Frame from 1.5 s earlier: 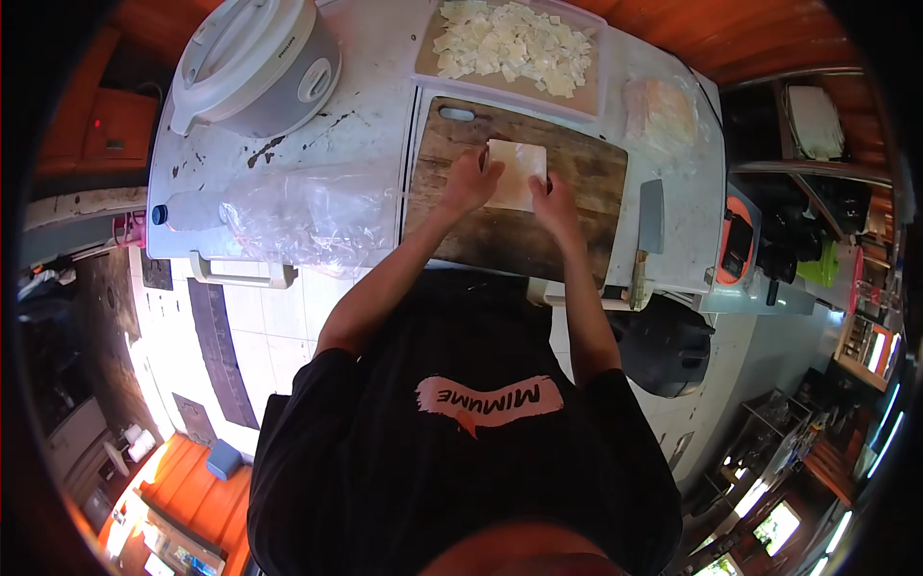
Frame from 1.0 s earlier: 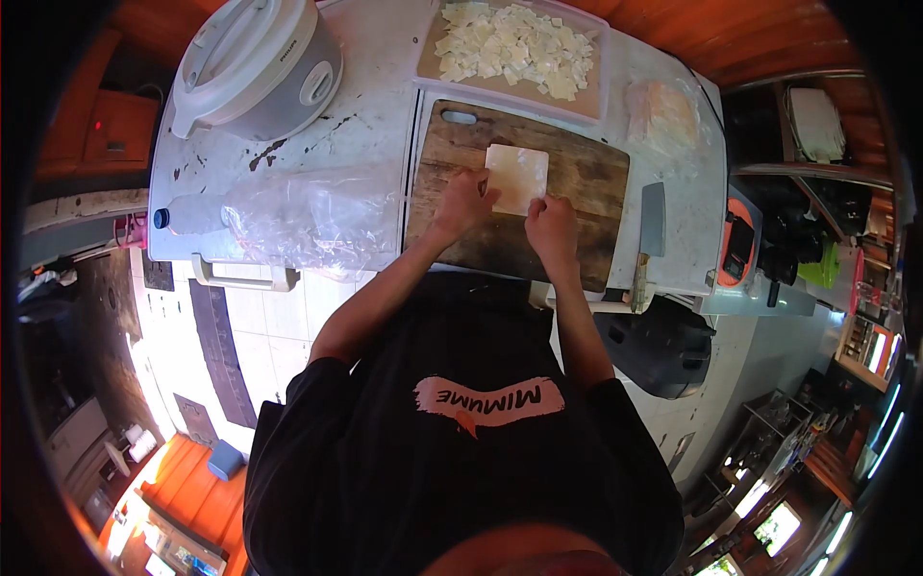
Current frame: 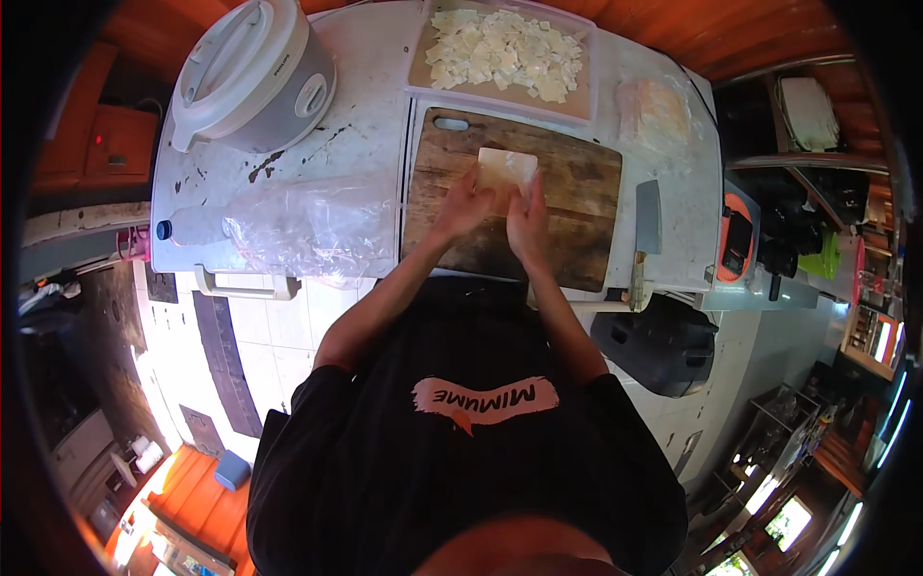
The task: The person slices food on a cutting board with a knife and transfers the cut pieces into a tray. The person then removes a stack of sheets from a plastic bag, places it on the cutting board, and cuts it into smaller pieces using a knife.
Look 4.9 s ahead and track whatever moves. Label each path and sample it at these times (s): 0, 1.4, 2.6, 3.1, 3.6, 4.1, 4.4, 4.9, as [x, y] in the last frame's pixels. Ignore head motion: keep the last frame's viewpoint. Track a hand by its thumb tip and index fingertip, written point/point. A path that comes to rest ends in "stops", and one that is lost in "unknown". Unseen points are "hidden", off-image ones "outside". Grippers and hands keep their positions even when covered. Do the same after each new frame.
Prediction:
left hand: [490, 191]/[491, 167] [486, 203]/[470, 199] [490, 202]/[485, 204] [488, 211]/[479, 210] [487, 212]/[470, 194] [489, 182]/[487, 156] [486, 183]/[482, 174] [492, 180]/[485, 158]
right hand: [514, 186]/[537, 169] [508, 180]/[516, 148] [505, 183]/[511, 158] [506, 184]/[510, 157] [501, 203]/[514, 158] [516, 189]/[534, 157] [525, 197]/[529, 196] [607, 222]/[597, 234]

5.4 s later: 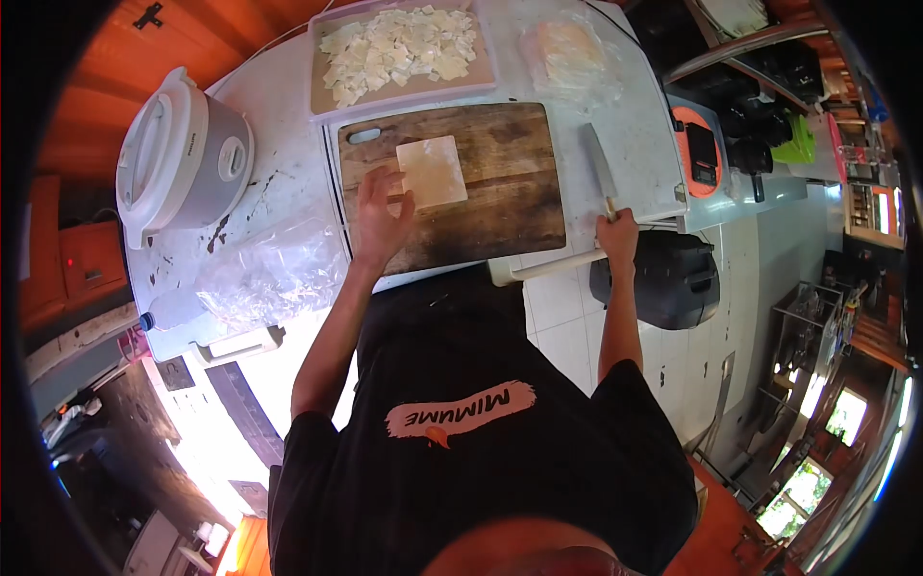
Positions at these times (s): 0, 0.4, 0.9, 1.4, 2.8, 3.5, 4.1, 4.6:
cleaver with wooden handle: [601, 173] [499, 174] [475, 165] [461, 168] stops
left hand: [407, 196]/[402, 177] [448, 174]/[435, 142] [417, 153]/[403, 132] [438, 160]/[421, 135] [448, 172]/[438, 136] stops
right hand: [600, 213]/[611, 215] [496, 213]/[502, 228] [473, 209]/[475, 216] [464, 209]/[468, 201] [455, 214]/[463, 197] [455, 217]/[466, 204] stops

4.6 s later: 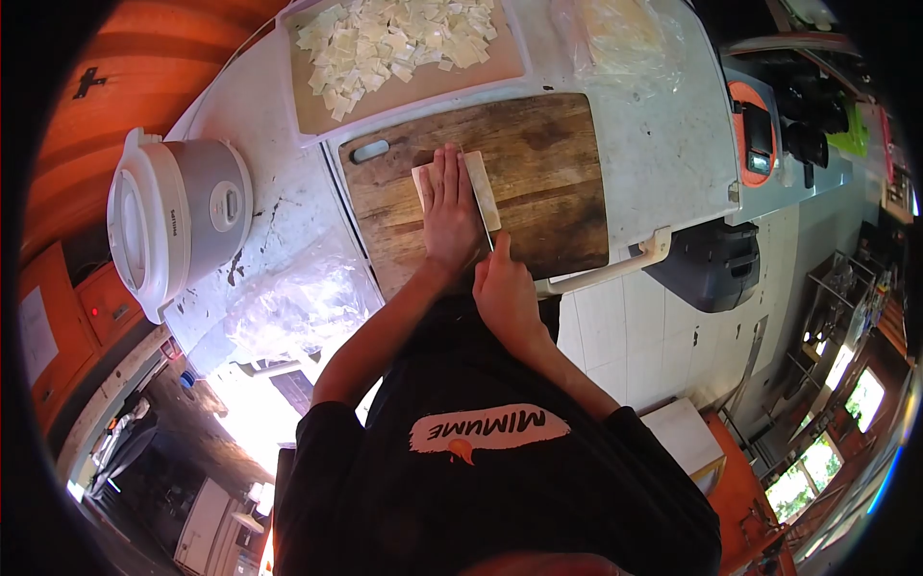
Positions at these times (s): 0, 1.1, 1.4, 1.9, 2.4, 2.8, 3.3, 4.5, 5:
cleaver with wooden handle: [482, 216] [480, 205] [477, 204] [486, 209] [485, 214] [480, 217] [479, 199] [479, 210] [520, 288]
left hand: [470, 196]/[458, 155] [506, 101]/[493, 141] [504, 102]/[492, 141] [511, 106]/[498, 142] [504, 107]/[491, 139] [495, 113]/[481, 145] [494, 100]/[489, 133] [455, 112]/[453, 117] [415, 200]/[402, 176]
right hand: [487, 263]/[498, 247] [484, 256]/[493, 250] [481, 255]/[490, 245] [486, 255]/[495, 252] [484, 258]/[491, 245] [480, 257]/[490, 244] [482, 245]/[494, 234] [488, 252]/[502, 245] [526, 325]/[533, 323]

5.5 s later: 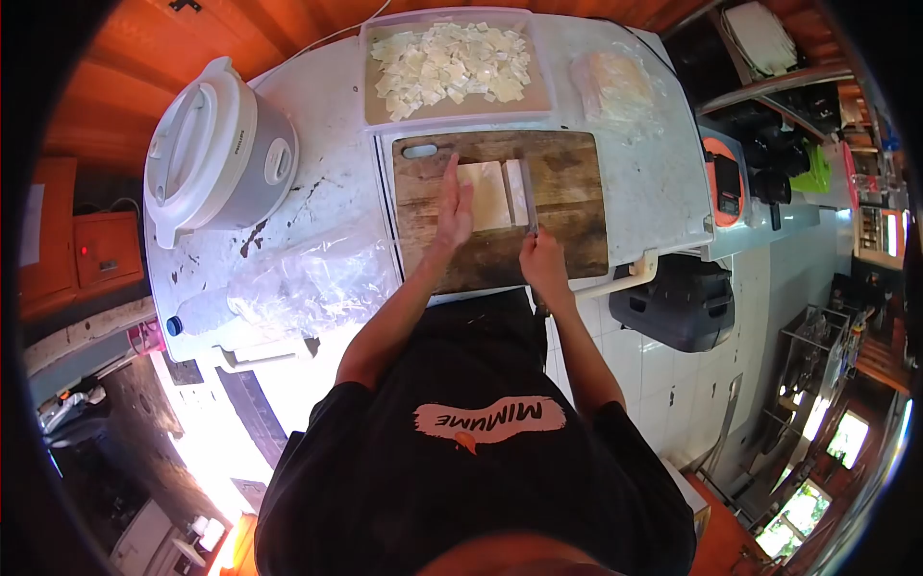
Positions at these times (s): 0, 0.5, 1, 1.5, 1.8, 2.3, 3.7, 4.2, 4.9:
cleaver with wooden handle: [528, 197] [521, 196] [521, 196] [534, 191] [507, 194] [501, 201] stops
left hand: [467, 182]/[455, 156] [477, 186]/[459, 155] [475, 183]/[460, 154] [474, 179]/[462, 148] [489, 196]/[487, 161] [494, 198]/[490, 163] [533, 134]/[517, 159] stops
right hand: [529, 235]/[531, 239] [522, 239]/[522, 230] [523, 237]/[522, 233] [533, 232]/[533, 229] [511, 235]/[514, 227] [502, 245]/[510, 224] [501, 241]/[504, 233] [499, 242]/[503, 231] [495, 244]/[504, 239]

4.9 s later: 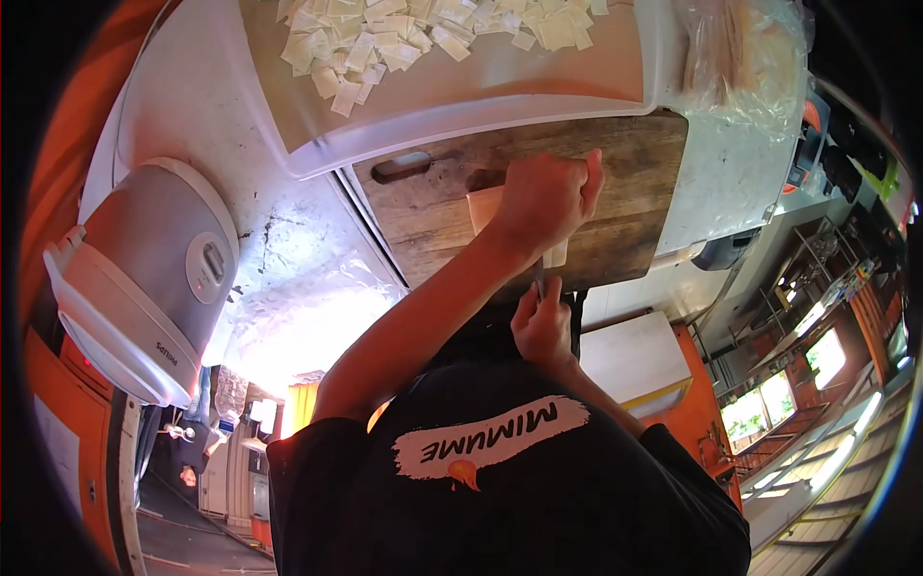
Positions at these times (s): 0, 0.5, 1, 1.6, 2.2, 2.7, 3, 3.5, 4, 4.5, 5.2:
square stack of pale dough sheets: [498, 219] [498, 219] [498, 219] [524, 209] [525, 216] [530, 215] [531, 210] [531, 216] [536, 209] [530, 205] [534, 223]
cleaver with wooden handle: [539, 269] [535, 267] [534, 230] [540, 268] [571, 242] [572, 242] [571, 234] [590, 246] [533, 273] [526, 275] [525, 268]
left hand: [599, 161]/[572, 202] [599, 165]/[571, 202] [521, 227]/[517, 201] [511, 255]/[471, 216] [508, 251]/[473, 204] [532, 256]/[491, 208] [543, 274]/[542, 228] [539, 277]/[518, 222] [513, 254]/[509, 216] [514, 246]/[505, 209] [528, 252]/[514, 211]
right hand: [526, 290]/[537, 282] [526, 282]/[537, 274] [533, 281]/[543, 275] [546, 325]/[551, 322] [566, 280]/[565, 272] [565, 285]/[566, 270] [568, 279]/[570, 262] [572, 293]/[572, 283] [532, 322]/[539, 298] [525, 321]/[535, 291] [525, 317]/[534, 287]

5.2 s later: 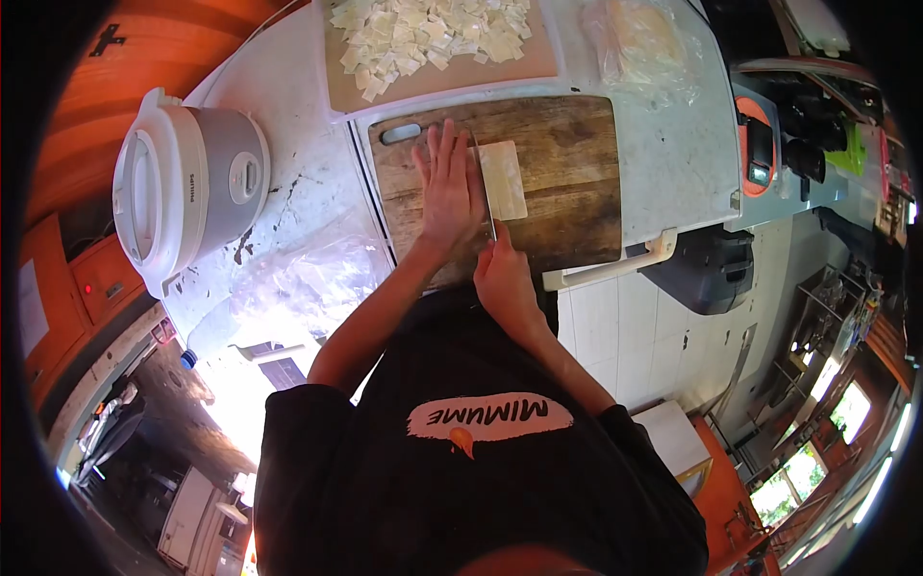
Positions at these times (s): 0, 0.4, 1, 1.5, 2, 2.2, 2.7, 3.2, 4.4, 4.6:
cleaver with wooden handle: [485, 197] [488, 202] [487, 206] [482, 200] [485, 203] [487, 205] [485, 199] [484, 182] [527, 180] [529, 175]
left hand: [480, 167]/[467, 132] [523, 103]/[507, 139] [504, 99]/[498, 140] [503, 96]/[496, 135] [511, 107]/[500, 139] [513, 107]/[502, 139] [503, 99]/[496, 134] [427, 142]/[437, 129] [487, 172]/[481, 143] [482, 174]/[477, 147]
right hand: [488, 248]/[495, 222] [490, 245]/[498, 241] [486, 248]/[496, 238] [483, 241]/[490, 238] [483, 239]/[491, 237] [485, 238]/[494, 235] [480, 239]/[493, 231] [488, 236]/[499, 236] [529, 228]/[539, 226] [527, 226]/[539, 226]

